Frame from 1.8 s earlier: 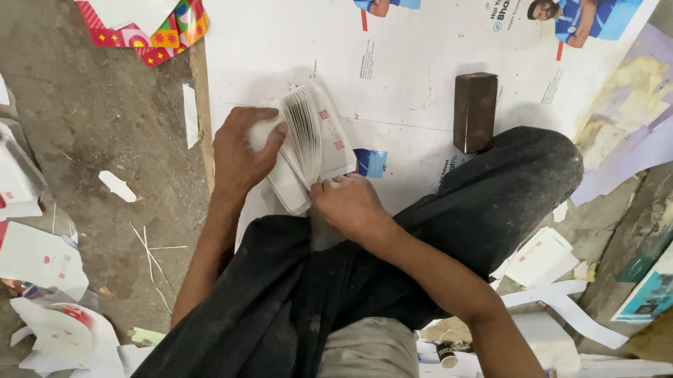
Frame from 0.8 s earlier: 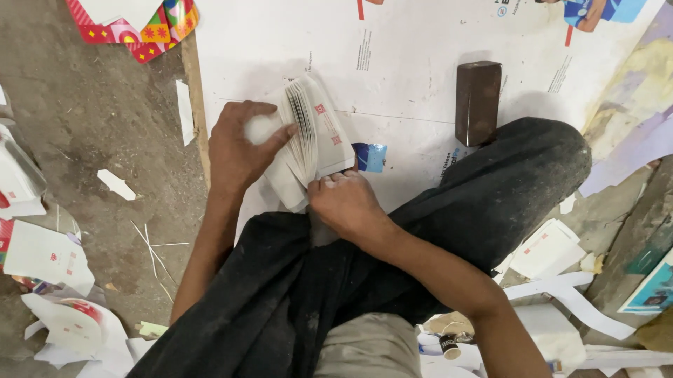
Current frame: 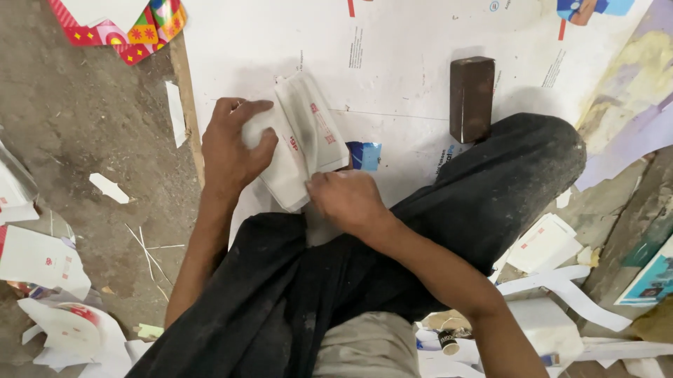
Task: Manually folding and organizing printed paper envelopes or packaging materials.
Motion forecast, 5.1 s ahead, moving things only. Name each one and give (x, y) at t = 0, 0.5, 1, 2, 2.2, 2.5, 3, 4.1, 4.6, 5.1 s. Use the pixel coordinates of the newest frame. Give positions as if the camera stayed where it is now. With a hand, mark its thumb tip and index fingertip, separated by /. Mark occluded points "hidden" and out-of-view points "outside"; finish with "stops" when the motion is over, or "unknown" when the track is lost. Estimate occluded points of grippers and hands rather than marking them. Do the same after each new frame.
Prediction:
left hand: (269, 135)/(267, 107) (284, 130)/(266, 110) (292, 131)/(264, 112) (269, 130)/(266, 103) (291, 123)/(264, 109) (285, 124)/(260, 98) (293, 126)/(264, 107) (289, 122)/(266, 105) (273, 121)/(267, 98) (290, 129)/(263, 112)
right hand: (316, 186)/(329, 192) (315, 193)/(322, 190) (317, 196)/(323, 191) (315, 180)/(328, 186) (312, 194)/(321, 190) (308, 185)/(320, 184) (313, 191)/(321, 188) (313, 190)/(323, 189) (340, 175)/(347, 177) (321, 202)/(321, 193)

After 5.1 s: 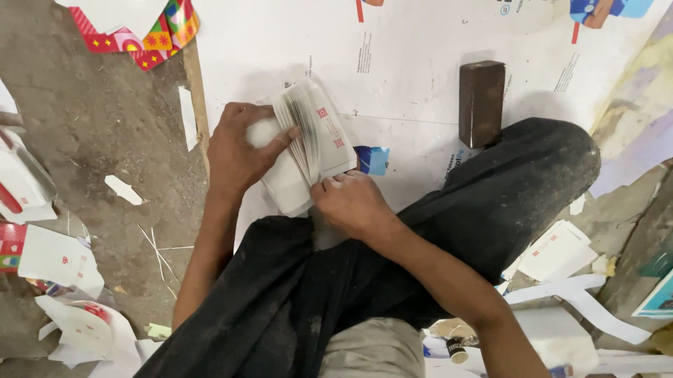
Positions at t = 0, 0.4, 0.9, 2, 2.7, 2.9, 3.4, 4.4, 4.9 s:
stack of folded white envelopes: (302, 145) (305, 123) (277, 137) (251, 149) (251, 139) (250, 139) (253, 140) (271, 132) (267, 161)
left hand: (296, 130)/(270, 112) (279, 141)/(231, 80) (271, 159)/(239, 134) (223, 174)/(156, 149) (231, 166)/(232, 142) (233, 168)/(223, 133) (269, 170)/(275, 146) (266, 144)/(269, 164) unknown
right hand: (326, 202)/(326, 194) (304, 158)/(332, 111) (277, 189)/(276, 153) (296, 136)/(313, 96) (299, 127)/(309, 93) (302, 128)/(311, 91) (299, 131)/(315, 92) (288, 181)/(311, 112) (373, 71)/(382, 19)

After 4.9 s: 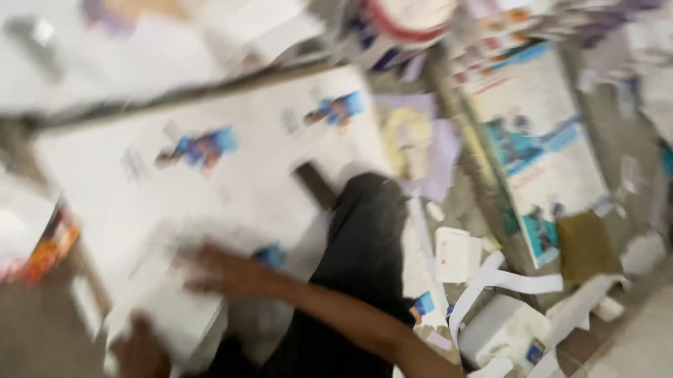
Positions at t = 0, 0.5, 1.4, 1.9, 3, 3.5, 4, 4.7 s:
stack of folded white envelopes: (168, 305) (199, 295) (191, 282) (193, 294) (187, 311) outside outside outside
right hand: (222, 207)/(214, 179) (215, 257)/(205, 244) (206, 265)/(197, 256) (202, 285)/(200, 269) (197, 295)/(185, 276) outside outside outside

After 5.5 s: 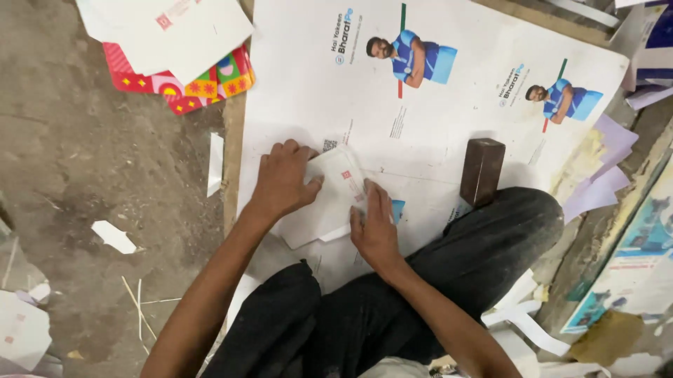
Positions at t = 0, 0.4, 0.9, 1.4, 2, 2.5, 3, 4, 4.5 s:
stack of white printed envelope blanks: (326, 196) (344, 210) (326, 170) (330, 220) (369, 228) (332, 152) (330, 182) (333, 190) (331, 190)
left hand: (320, 181)/(314, 152) (314, 203)/(300, 172) (303, 206)/(291, 181) (324, 227)/(314, 206) (348, 245)/(358, 228) (300, 180)/(291, 164) (333, 218)/(334, 199) (352, 212)/(315, 179) (360, 214)/(316, 181)
right hand: (355, 209)/(371, 179) (368, 202)/(371, 175) (371, 200)/(371, 170) (339, 239)/(355, 199) (358, 222)/(369, 202) (374, 160)/(374, 154) (365, 203)/(371, 215) (344, 254)/(350, 243) (335, 258)/(342, 258)

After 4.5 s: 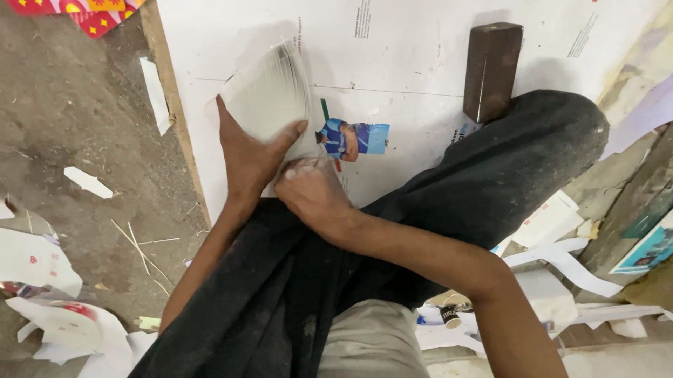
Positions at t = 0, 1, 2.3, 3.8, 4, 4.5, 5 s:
stack of white printed envelope blanks: (271, 100) (259, 126) (243, 127) (292, 106) (288, 104) stops
left hand: (304, 125)/(247, 88) (246, 158)/(191, 128) (281, 172)/(275, 154) (306, 128)/(264, 107) (250, 100)/(238, 76) (256, 115)/(245, 86) (259, 103)/(240, 72)
right hand: (295, 183)/(304, 183) (290, 119)/(313, 80) (297, 145)/(297, 99) (308, 172)/(315, 167) (310, 176)/(317, 165) (309, 176)/(318, 169) (310, 178)/(316, 171)

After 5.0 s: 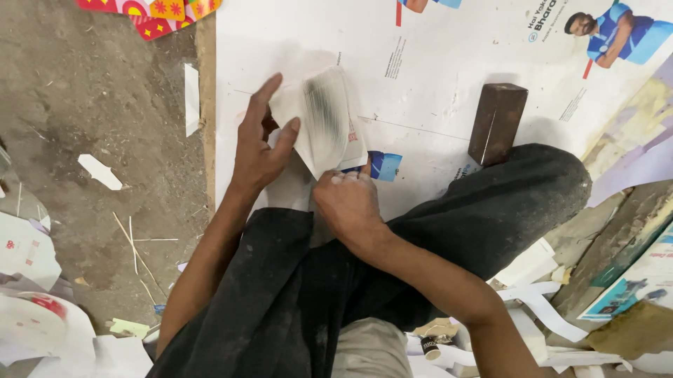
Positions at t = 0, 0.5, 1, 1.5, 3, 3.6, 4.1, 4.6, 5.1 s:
left hand: (306, 116)/(292, 87) (297, 119)/(286, 79) (295, 116)/(300, 98) (310, 120)/(299, 94) (316, 117)/(302, 85) (311, 115)/(303, 87) (309, 111)/(302, 71) (322, 114)/(303, 83) (312, 116)/(299, 84)
right hand: (328, 191)/(335, 185) (329, 189)/(337, 183) (329, 191)/(335, 187) (330, 194)/(336, 187) (329, 195)/(335, 187) (328, 195)/(335, 187) (324, 178)/(346, 188) (334, 189)/(337, 185) (334, 192)/(337, 191)

